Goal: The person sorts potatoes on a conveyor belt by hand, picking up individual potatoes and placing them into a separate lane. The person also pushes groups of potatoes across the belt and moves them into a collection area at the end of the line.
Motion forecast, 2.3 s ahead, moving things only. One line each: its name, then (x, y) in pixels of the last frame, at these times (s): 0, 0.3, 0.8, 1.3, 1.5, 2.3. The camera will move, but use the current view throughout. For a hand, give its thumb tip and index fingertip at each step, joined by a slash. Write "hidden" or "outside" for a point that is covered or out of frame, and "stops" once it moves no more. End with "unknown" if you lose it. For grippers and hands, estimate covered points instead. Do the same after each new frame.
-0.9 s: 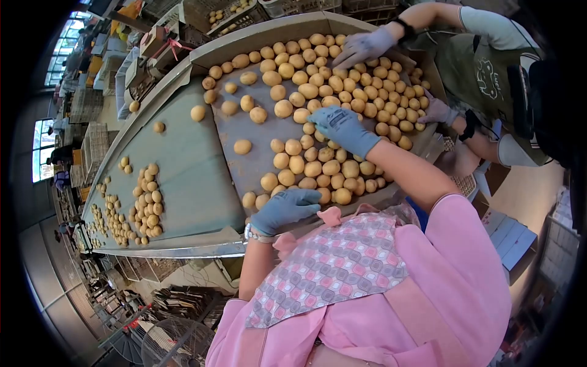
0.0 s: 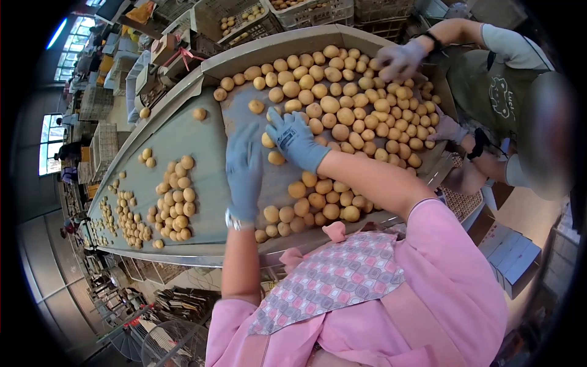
large yellow potato: hidden hidden (312, 69) (290, 6) outside hidden
small yellow potato: hidden hidden (261, 124) (246, 181) (214, 182) hidden
left hand: (263, 144)/(258, 124) (263, 111)/(266, 98) (252, 114)/(262, 107) (247, 178)/(246, 161) (222, 185)/(202, 162) (267, 250)/(271, 222)
right hand: (285, 131)/(277, 122) (290, 109)/(288, 108) (294, 84)/(295, 80) (238, 11)/outside (183, 36)/(189, 8) (326, 88)/(317, 67)

